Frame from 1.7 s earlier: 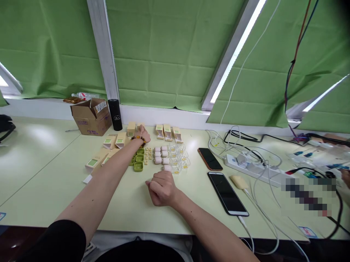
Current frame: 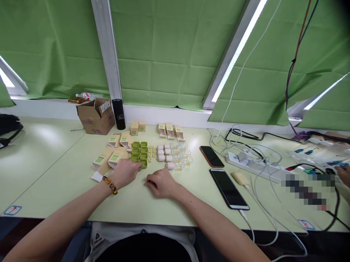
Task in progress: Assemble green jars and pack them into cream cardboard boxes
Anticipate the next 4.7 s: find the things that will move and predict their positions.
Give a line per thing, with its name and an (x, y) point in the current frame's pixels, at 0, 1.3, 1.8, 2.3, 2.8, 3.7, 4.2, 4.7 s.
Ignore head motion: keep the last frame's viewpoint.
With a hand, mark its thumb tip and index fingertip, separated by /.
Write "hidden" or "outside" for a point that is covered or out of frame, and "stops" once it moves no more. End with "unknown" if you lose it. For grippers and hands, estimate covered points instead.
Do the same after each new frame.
green square jar base: (143, 164) (150, 166) (148, 162) (149, 166) (139, 151) (138, 153) (139, 154) (142, 156)
small pale yellow loop handle: (149, 161) hidden hidden hidden hidden hidden (157, 159) (159, 158)
left hand: (139, 167)/(137, 171) (143, 170)/(149, 163) (144, 165)/(147, 159) (148, 171)/(152, 159) (139, 155)/(139, 146) (134, 153)/(141, 151) (135, 153)/(141, 154) (138, 156)/(144, 152)
right hand: (148, 184)/(150, 184) (152, 169)/(151, 163) (154, 166)/(152, 168) (155, 164)/(155, 170) (155, 166)/(151, 166) (155, 166)/(148, 161) (159, 160)/(161, 157) (163, 156)/(160, 157)

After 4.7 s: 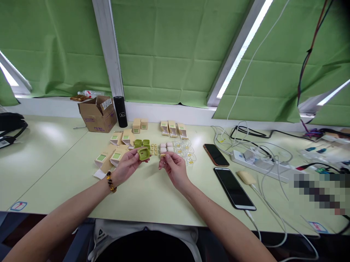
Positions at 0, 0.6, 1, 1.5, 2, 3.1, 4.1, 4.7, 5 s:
green square jar base: (144, 154) (148, 158) (150, 162) (150, 163) (150, 164) (152, 167) (153, 163) stops
small pale yellow loop handle: (162, 156) (159, 160) (156, 163) (155, 164) (154, 165) hidden (148, 162) stops
left hand: (140, 154)/(146, 150) (147, 164)/(148, 152) (150, 169)/(150, 156) (151, 170)/(150, 157) (151, 172)/(150, 158) (152, 175)/(152, 160) (148, 161)/(147, 163) stops
right hand: (166, 154)/(162, 155) (159, 162)/(159, 159) (158, 164)/(157, 162) (158, 165)/(154, 164) (157, 166)/(154, 164) (155, 168)/(153, 167) (153, 168)/(154, 157) stops

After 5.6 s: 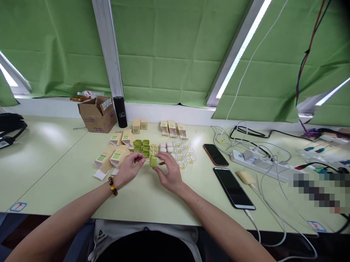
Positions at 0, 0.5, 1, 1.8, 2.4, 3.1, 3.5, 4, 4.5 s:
green square jar base: (154, 162) (152, 163) (152, 164) (153, 164) (153, 163) (150, 164) (154, 162) (151, 163) (144, 155)
left hand: (145, 159)/(144, 159) (150, 167)/(152, 156) (150, 167)/(152, 156) (150, 168)/(152, 157) (150, 167)/(151, 156) (146, 158)/(145, 171) (147, 161)/(150, 165) (151, 166)/(153, 157) (145, 161)/(145, 149)
right hand: (156, 167)/(155, 155) (155, 168)/(154, 156) (154, 169)/(151, 164) (155, 169)/(151, 165) (155, 170)/(153, 160) (152, 169)/(150, 156) (152, 168)/(155, 156) (154, 169)/(152, 155) (174, 163)/(173, 160)

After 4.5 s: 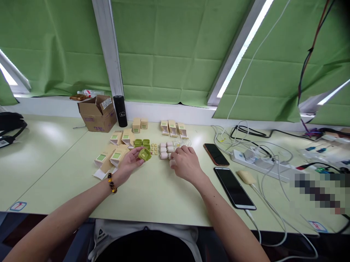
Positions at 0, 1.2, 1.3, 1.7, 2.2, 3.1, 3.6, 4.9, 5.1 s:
green square jar base: (144, 154) (145, 155) (145, 155) (146, 156) (149, 157) (149, 158) stops
pale pink inner jar cup: (172, 163) (159, 156) (159, 156) (160, 155) (161, 156) (158, 158) (157, 161) stops
left hand: (145, 160)/(145, 149) (146, 161)/(146, 149) (146, 162)/(146, 149) (146, 161)/(146, 149) (147, 160)/(151, 153) (149, 162)/(151, 153) (151, 163)/(152, 153) stops
right hand: (175, 163)/(173, 160) (163, 157)/(160, 153) (163, 157)/(160, 154) (163, 157)/(160, 153) (161, 159)/(163, 152) (159, 159)/(158, 154) (157, 160)/(156, 157) (156, 159)/(154, 159) (155, 159)/(154, 159)

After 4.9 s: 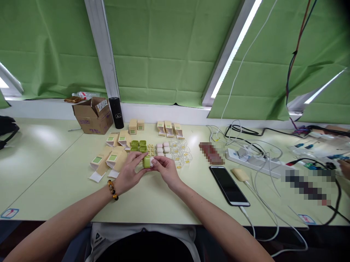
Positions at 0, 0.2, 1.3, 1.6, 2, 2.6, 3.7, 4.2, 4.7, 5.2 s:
left hand: (148, 167)/(149, 153) (148, 167)/(149, 154) (147, 164)/(153, 160) (148, 164)/(153, 161) (150, 164)/(153, 161) (149, 163)/(152, 157) (148, 165)/(151, 155) (148, 163)/(152, 156) stops
right hand: (152, 160)/(150, 160) (151, 160)/(150, 160) (150, 167)/(148, 157) (150, 168)/(146, 158) (150, 168)/(145, 157) (149, 168)/(146, 159) (149, 168)/(145, 158) (147, 167)/(146, 155) (147, 167)/(146, 155) (150, 165)/(149, 153)

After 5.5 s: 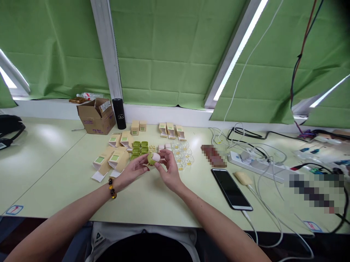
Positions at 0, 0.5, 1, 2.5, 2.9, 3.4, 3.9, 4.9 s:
green square jar base: (151, 159) (155, 164) (144, 151) stops
pale pink inner jar cup: (156, 157) hidden hidden (142, 150) (142, 150) (141, 150) (142, 151) (146, 153)
clear plastic jar cover: hidden hidden (179, 167) (158, 154) (160, 153) (161, 156) (160, 157) (157, 159)
left hand: (149, 167)/(152, 154) (148, 165)/(164, 156) (149, 156)/(148, 147) (137, 147)/(146, 151) (136, 147)/(145, 151) (135, 147)/(144, 151) (136, 148)/(143, 151) (141, 152)/(143, 151)
right hand: (155, 162)/(160, 152) (159, 158)/(161, 152) (180, 152)/(177, 153) (162, 151)/(160, 151) (165, 149)/(164, 147) (156, 160)/(165, 147) (156, 167)/(161, 156) (159, 154)/(157, 156)

